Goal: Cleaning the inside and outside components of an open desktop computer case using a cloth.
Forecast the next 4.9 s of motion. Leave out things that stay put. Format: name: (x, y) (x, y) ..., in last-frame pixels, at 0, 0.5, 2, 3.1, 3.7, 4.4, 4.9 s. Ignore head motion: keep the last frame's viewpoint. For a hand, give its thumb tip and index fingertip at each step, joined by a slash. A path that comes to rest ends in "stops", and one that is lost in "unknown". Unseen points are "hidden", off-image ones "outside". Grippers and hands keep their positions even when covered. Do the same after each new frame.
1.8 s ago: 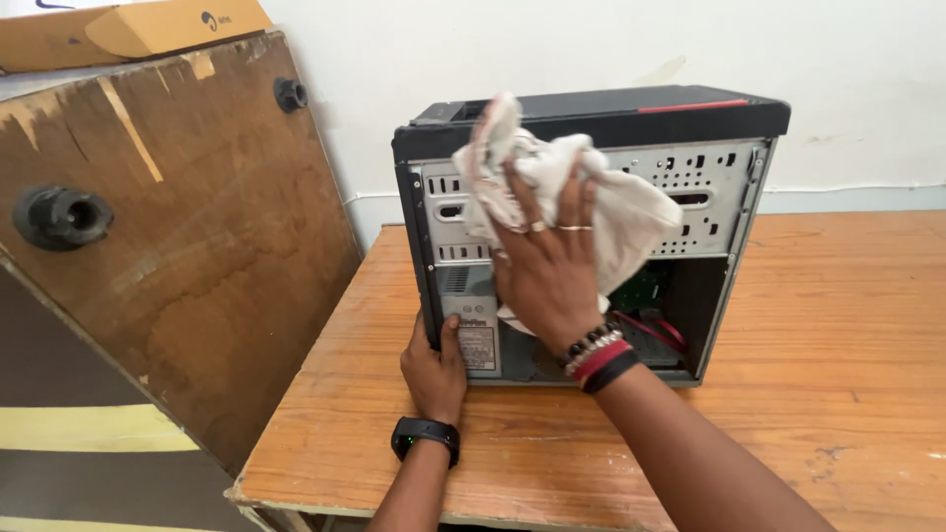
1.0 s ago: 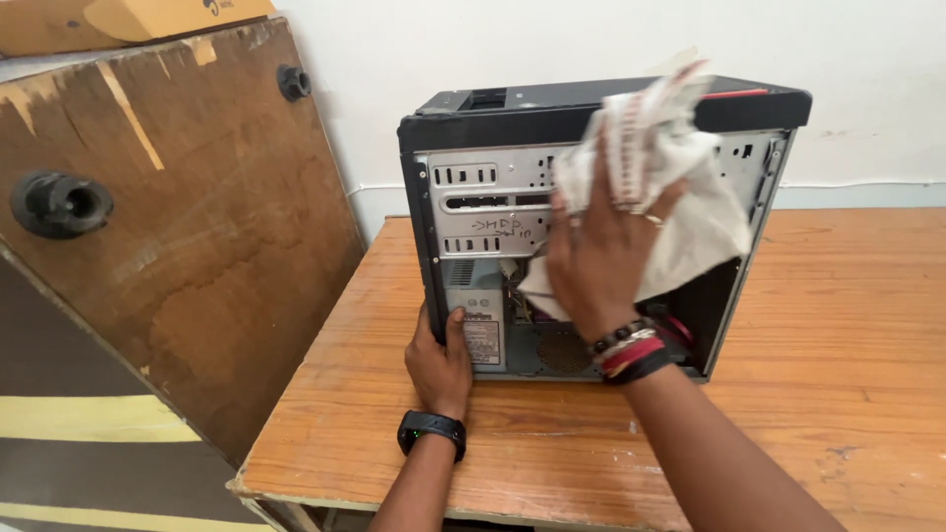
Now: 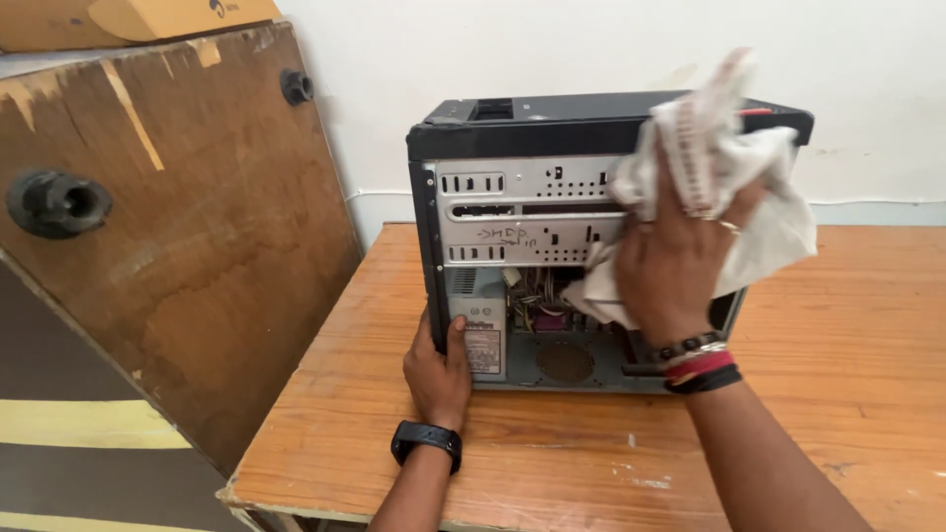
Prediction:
white cleaning cloth: (705, 195) (590, 245) (573, 377) (599, 372) stops
left hand: (459, 314)/(441, 299) (445, 316)/(441, 299) stops
right hand: (634, 203)/(653, 134) (553, 281)/(527, 243) (531, 398)/(523, 365) (559, 368)/(546, 334) (553, 377)/(534, 325) (548, 387)/(528, 356) (555, 371)/(539, 348)

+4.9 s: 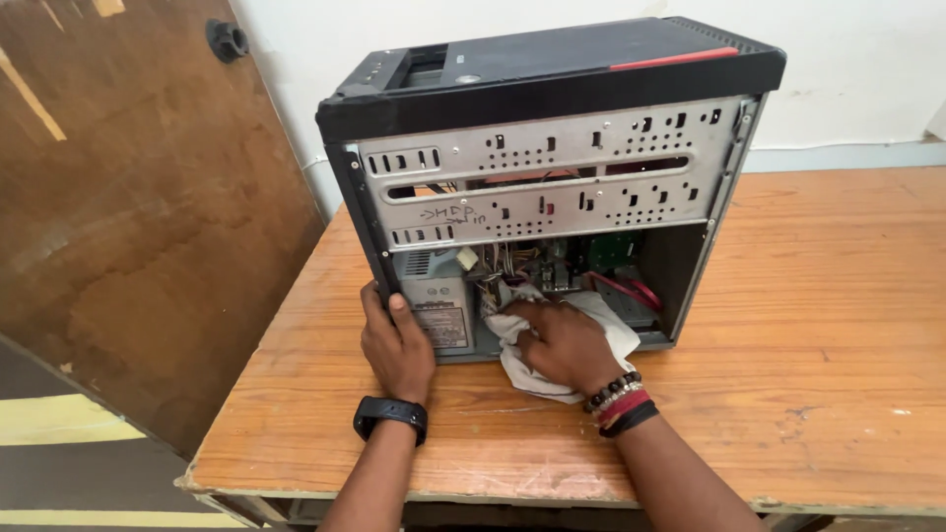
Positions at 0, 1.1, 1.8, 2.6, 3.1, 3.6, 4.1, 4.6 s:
white cleaning cloth: (562, 337) (565, 329) (590, 299) (597, 284) (603, 281) (595, 284) (614, 283) (593, 289)
right hand: (523, 336)/(507, 313) (523, 350)/(497, 325) (594, 279)/(601, 238) (581, 308)/(570, 252) (602, 275)/(620, 210) (582, 299)/(591, 256) (555, 277)/(566, 231) (595, 270)/(585, 223)

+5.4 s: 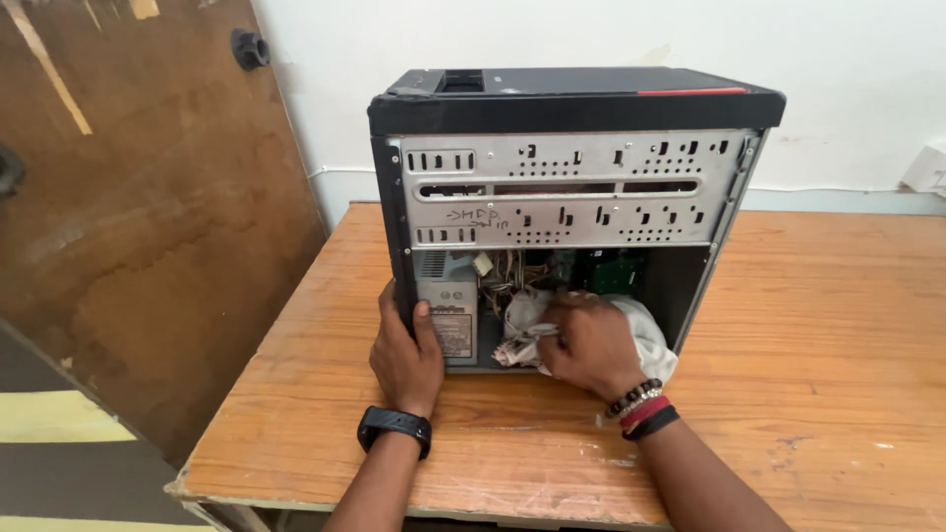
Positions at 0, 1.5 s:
white cleaning cloth: (584, 332) (607, 336)
right hand: (549, 337)/(544, 323) (543, 369)/(601, 302)

